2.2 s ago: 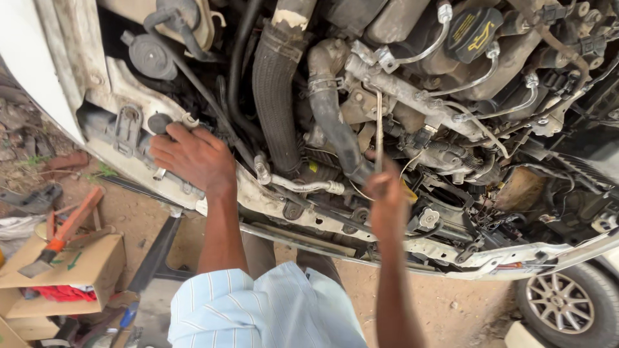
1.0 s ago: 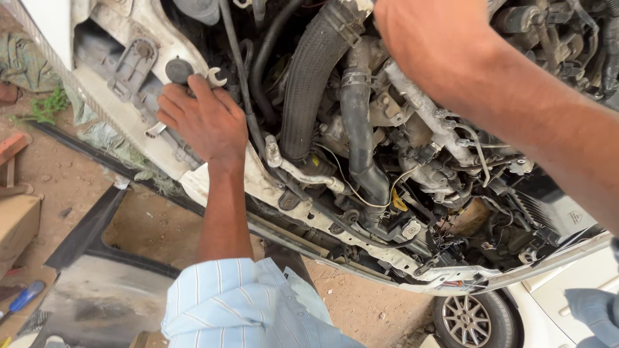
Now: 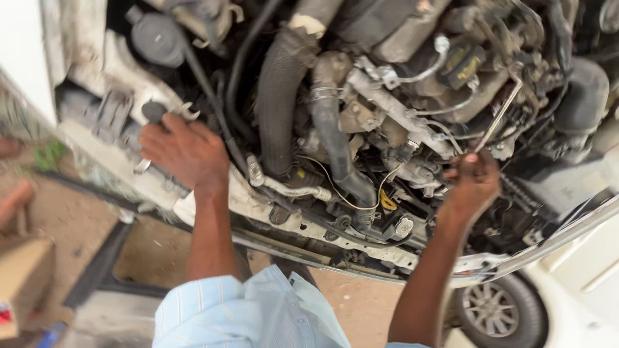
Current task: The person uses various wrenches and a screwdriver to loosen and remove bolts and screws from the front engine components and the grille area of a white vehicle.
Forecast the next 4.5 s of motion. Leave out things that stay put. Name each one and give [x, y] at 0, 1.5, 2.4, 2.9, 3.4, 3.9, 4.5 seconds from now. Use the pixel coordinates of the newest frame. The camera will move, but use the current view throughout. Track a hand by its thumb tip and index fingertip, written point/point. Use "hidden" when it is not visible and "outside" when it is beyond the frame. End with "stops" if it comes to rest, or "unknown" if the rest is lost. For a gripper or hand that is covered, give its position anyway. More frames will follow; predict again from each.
L-shaped socket wrench: [499, 116] [471, 81] stops
open-ended spanner: [165, 139] [169, 148] [169, 152] [165, 150] [167, 143] stops
right hand: [467, 151]/[474, 144] [393, 144]/[410, 132] [309, 80]/[325, 43] [315, 80]/[323, 84] [336, 76]/[346, 78] [334, 70]/[337, 63] [345, 54]/[348, 43]

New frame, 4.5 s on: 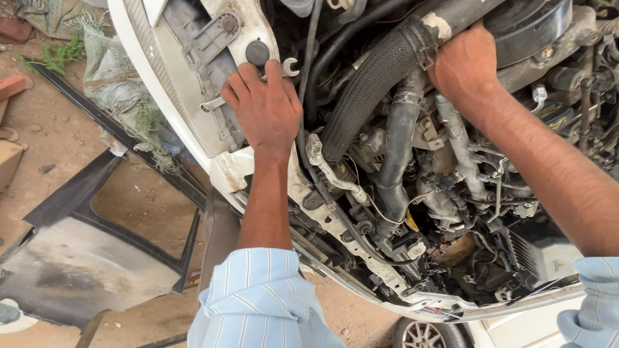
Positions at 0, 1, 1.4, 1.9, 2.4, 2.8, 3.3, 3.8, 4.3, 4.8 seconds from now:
open-ended spanner: [249, 87] [257, 90] [246, 106] [246, 104] [245, 104] [252, 101] [251, 103] [251, 100] stops
left hand: [280, 78]/[275, 75] [282, 83]/[276, 85] [272, 91]/[265, 95] [270, 91]/[263, 93] [271, 91]/[263, 95] [275, 90]/[268, 94] stops
right hand: [435, 52]/[441, 43] [430, 58]/[437, 48] [413, 46]/[411, 25] [419, 56]/[418, 34] [417, 57]/[415, 34] [419, 63]/[420, 39] [416, 67]/[413, 47] [413, 61]/[411, 40] stops

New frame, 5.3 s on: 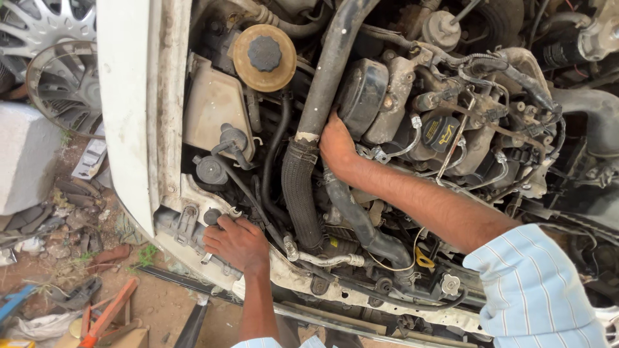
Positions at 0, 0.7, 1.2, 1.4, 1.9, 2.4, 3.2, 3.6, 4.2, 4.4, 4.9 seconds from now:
right hand: [336, 151]/[326, 134] [335, 153]/[327, 135] [332, 150]/[327, 134] [332, 148]/[326, 130] [331, 147]/[325, 130] [330, 146]/[323, 129] [384, 99]/[399, 94] [398, 106]/[394, 97] [395, 98]/[395, 89] [387, 102]/[405, 86] [395, 100]/[408, 93]

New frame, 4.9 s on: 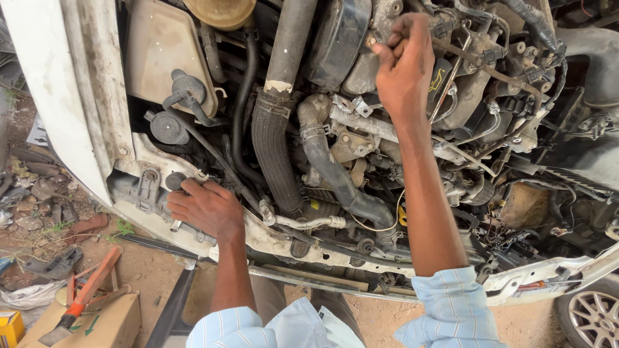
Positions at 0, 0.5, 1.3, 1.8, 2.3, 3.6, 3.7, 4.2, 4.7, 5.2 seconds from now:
left hand: [206, 182]/[200, 189] [206, 180]/[200, 188] [206, 182]/[200, 189] [205, 182]/[198, 188] [204, 181]/[198, 188] [202, 181]/[196, 187] [201, 181]/[196, 187] [200, 181]/[195, 187] [198, 183]/[189, 189] [191, 181]/[163, 177]
right hand: [377, 40]/[392, 30] [383, 35]/[396, 31] [377, 37]/[392, 29] [372, 42]/[387, 29] [368, 47]/[385, 35] [366, 51]/[388, 32] [374, 44]/[390, 34] [374, 48]/[380, 37] [424, 226]/[448, 223] [471, 310]/[465, 305]

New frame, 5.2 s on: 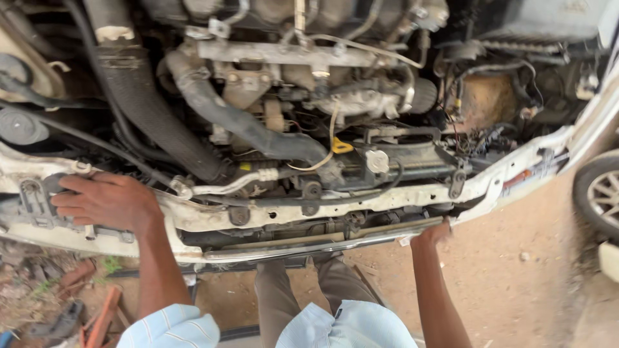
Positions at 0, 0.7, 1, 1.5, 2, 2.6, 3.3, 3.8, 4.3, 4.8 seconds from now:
open-ended spanner: [87, 200] [214, 191] [322, 161] [322, 154] hidden hidden [349, 146] [343, 145] [339, 140] [353, 152]
left hand: [92, 178]/[62, 182] [228, 196]/[199, 181] [340, 155]/[332, 145] [342, 137]/[327, 148] [351, 148]/[343, 137] [413, 203]/[424, 216] [359, 143]/[345, 140] [357, 145]/[343, 138] [353, 139]/[344, 137] [357, 152]/[352, 124]
right hand: [448, 215]/[444, 213] [425, 211]/[432, 224] [424, 215]/[433, 224] [415, 213]/[423, 221] [404, 213]/[418, 216] [424, 211]/[429, 218] [405, 219]/[409, 235] [414, 217]/[423, 228] stops

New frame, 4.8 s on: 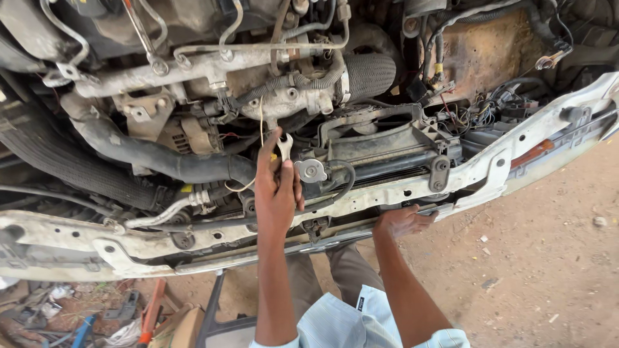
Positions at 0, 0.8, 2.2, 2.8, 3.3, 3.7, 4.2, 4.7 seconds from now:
open-ended spanner: [283, 162] [273, 239] hidden hidden hidden hidden hidden hidden
left hand: [288, 163]/[277, 132] [284, 231]/[281, 229] [269, 223]/[258, 227] [275, 234]/[253, 245] [275, 228]/[265, 238] [274, 233]/[269, 241] [275, 240]/[272, 246] [276, 244]/[274, 253]
right hand: [419, 204]/[438, 212] [415, 205]/[435, 214] [405, 208]/[431, 215] [501, 151]/[501, 135] [483, 117]/[493, 107] [580, 114]/[589, 120] [563, 106]/[577, 109] [527, 143]/[532, 154]

